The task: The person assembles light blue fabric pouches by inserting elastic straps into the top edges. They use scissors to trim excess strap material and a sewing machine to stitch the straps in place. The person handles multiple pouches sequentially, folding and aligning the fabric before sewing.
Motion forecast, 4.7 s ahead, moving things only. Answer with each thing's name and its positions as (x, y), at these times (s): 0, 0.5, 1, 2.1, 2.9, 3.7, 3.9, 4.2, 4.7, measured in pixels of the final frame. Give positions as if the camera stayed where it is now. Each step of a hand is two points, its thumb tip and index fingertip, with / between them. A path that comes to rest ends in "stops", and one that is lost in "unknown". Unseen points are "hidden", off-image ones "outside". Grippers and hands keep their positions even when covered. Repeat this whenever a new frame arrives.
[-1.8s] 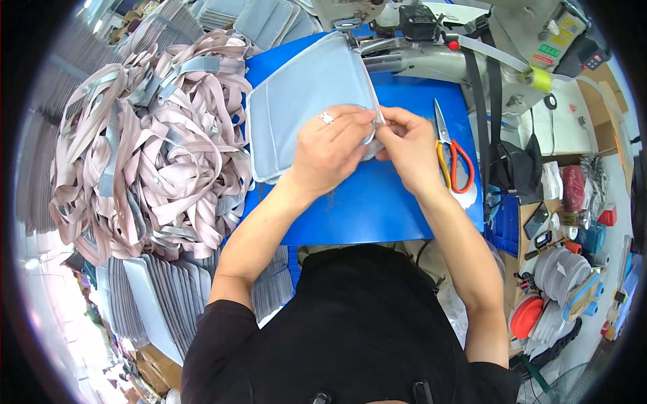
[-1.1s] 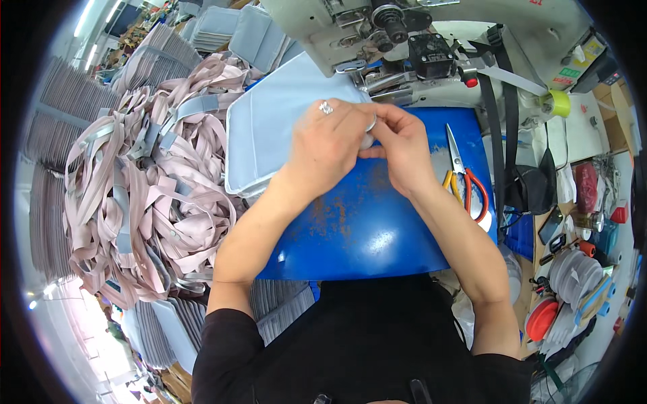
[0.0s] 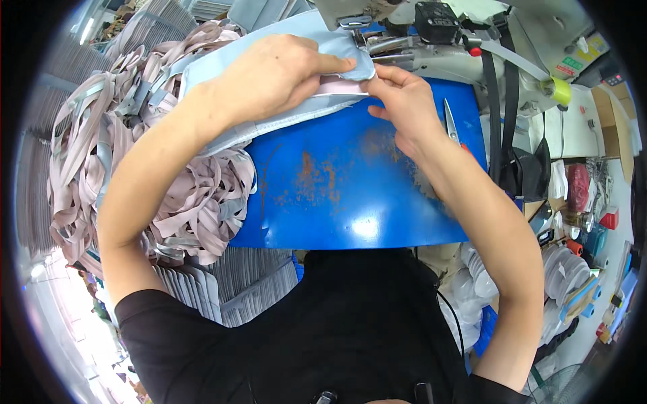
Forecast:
light blue pouch with bound edges: (271, 83) (249, 91) (263, 128) (319, 144) (310, 119) (299, 79) (292, 64) (302, 54) (290, 83)
left hand: (314, 75)/(356, 63) (326, 71)/(348, 58) (342, 82)/(355, 59) (257, 140)/(252, 120) (245, 120)/(243, 98) (243, 95)/(236, 76) (243, 76)/(236, 59) (250, 66)/(245, 53) (263, 117)/(252, 96)
right hand: (363, 84)/(363, 75) (361, 70)/(363, 70) (360, 65)/(360, 69) (382, 102)/(367, 92) (412, 88)/(400, 95) (376, 78)/(364, 70) (427, 72)/(423, 61) unknown

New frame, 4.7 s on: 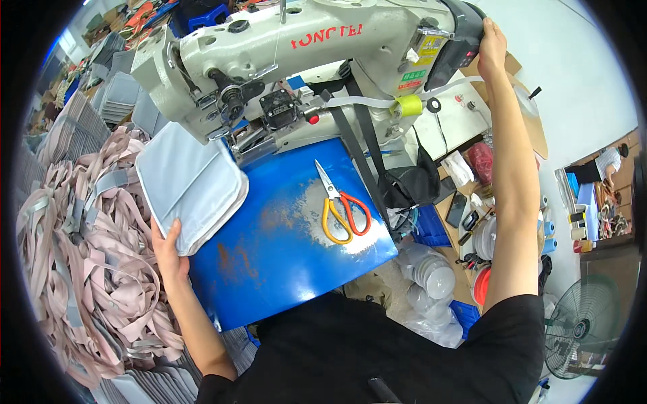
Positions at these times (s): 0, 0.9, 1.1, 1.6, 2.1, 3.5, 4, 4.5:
light blue pouch with bound edges: (190, 185) (195, 207) (195, 207) (164, 83) (157, 92) stops
scissors with red and yellow handles: (337, 202) (283, 200) (269, 189) (315, 212) (305, 209) (304, 193) stops
pink zipper strap loop: hidden hidden hidden hidden hidden (153, 279) (246, 238) (251, 247)
left hand: (176, 221)/(163, 204) (187, 240)/(174, 226) (187, 240)/(174, 226) (144, 94)/(140, 91) unknown
right hand: (488, 20)/(480, 16) (283, 227)/(281, 189) (267, 211)/(272, 183) (312, 226)/(310, 199) (315, 221)/(306, 196) (145, 252)/(134, 217) (264, 243)/(258, 238) (261, 240)/(248, 232)

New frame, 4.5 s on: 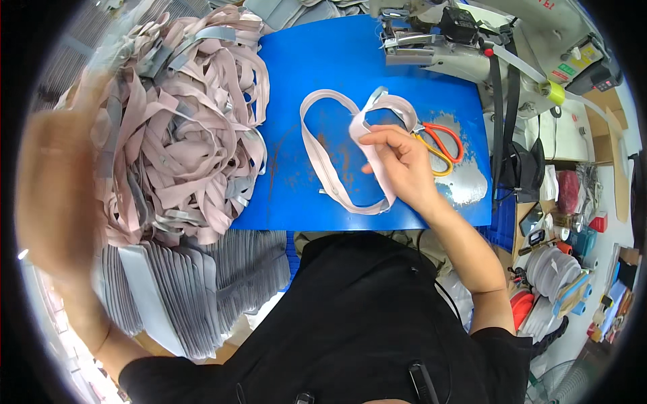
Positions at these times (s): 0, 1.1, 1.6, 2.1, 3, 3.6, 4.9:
pink zipper strap loop: (359, 149) (381, 110) (377, 116) (381, 106) (350, 120) (329, 120) hidden
light blue panel with gray mesh pocket: hidden (321, 195) (312, 194) (342, 178) (333, 174) (317, 179) (331, 103)
right hand: (375, 146)/(362, 132) (402, 114)/(393, 101) (397, 127)/(393, 100) (358, 146)/(355, 138) (373, 162)/(377, 136) (366, 165)/(361, 148) (380, 72)/(373, 76)

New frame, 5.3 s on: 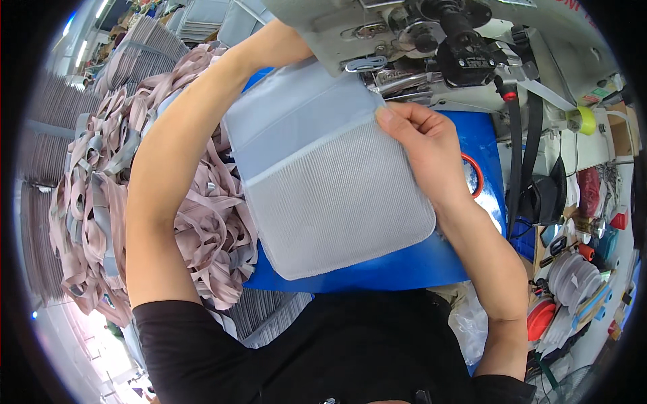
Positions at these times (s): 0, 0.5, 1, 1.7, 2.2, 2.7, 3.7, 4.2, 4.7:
pink zipper strap loop: hidden hidden (389, 204) (370, 162) (272, 91) (398, 145) (376, 162) (388, 139) (393, 199)
light blue panel with gray mesh pocket: (326, 162) (334, 147) (305, 129) (281, 78) (314, 167) (313, 147) (290, 170) (338, 174) (322, 140)
left hand: (352, 51)/(361, 32) (329, 192)/(348, 137) (300, 208)/(363, 177) (294, 114)/(347, 94) (378, 138)/(376, 114) (326, 216)/(377, 182) (349, 142)/(359, 112) (367, 256)/(390, 216) (331, 231)/(381, 198)
right hand: (380, 114)/(373, 115) (385, 110)/(375, 116) (393, 165)/(380, 143) (374, 115)/(366, 105) (375, 117)/(366, 105) (393, 143)/(378, 120) (375, 117)/(366, 105) (382, 137)/(369, 120) (399, 154)/(381, 136)

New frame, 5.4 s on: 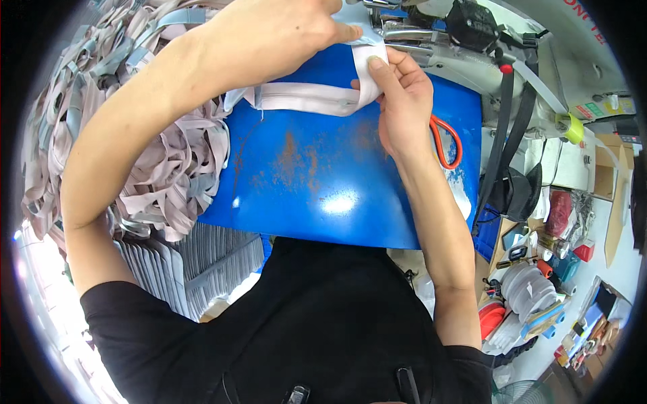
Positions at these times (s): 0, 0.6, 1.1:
pink zipper strap loop: (329, 96) (347, 180) (335, 166)
light blue panel with gray mesh pocket: (313, 20) (319, 103) (321, 94)
left hand: (314, 46)/(340, 27) (397, 90)/(399, 71) (252, 60)/(251, 39)
right hand: (374, 60)/(369, 50) (379, 79)/(378, 62) unknown

